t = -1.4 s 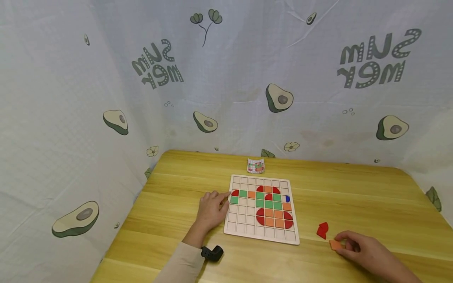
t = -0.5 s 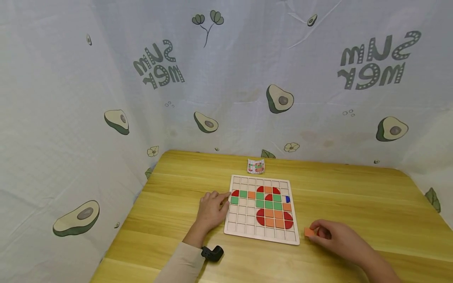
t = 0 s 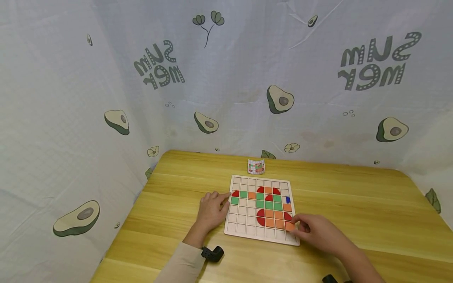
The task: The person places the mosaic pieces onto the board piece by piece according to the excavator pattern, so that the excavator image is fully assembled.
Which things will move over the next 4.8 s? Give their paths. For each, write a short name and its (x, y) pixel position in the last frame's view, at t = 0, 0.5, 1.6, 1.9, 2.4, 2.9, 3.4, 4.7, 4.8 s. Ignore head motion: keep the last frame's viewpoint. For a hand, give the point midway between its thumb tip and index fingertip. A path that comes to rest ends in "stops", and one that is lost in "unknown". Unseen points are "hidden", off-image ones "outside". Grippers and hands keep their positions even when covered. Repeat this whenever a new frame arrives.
orange square tile: (290, 226) (270, 221) (235, 211) stops
right hand: (299, 233) (279, 227) (243, 213) (242, 211) (246, 211) (271, 214) (305, 223) (325, 237) (323, 236)

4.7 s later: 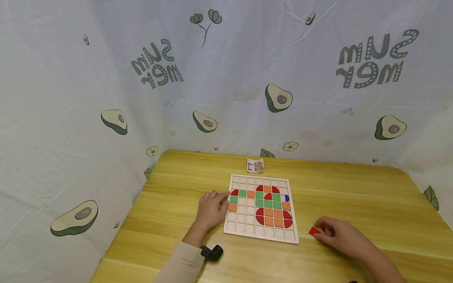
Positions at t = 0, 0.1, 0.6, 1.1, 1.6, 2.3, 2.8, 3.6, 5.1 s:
red quarter-circle tile: (314, 231) (314, 231) (312, 230) (289, 223) (258, 215) (233, 215) stops
right hand: (324, 235) (322, 234) (320, 235) (299, 228) (267, 221) (242, 219) (241, 219) (258, 216) (331, 230)

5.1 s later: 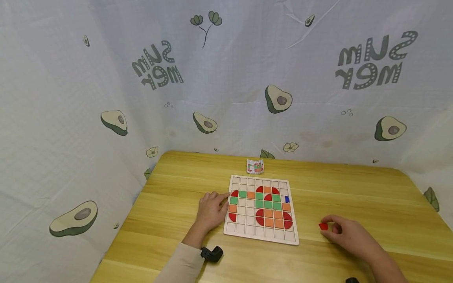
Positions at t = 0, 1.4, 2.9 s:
red quarter-circle tile: (323, 226) (275, 222) hidden
right hand: (331, 231) (281, 229) unknown

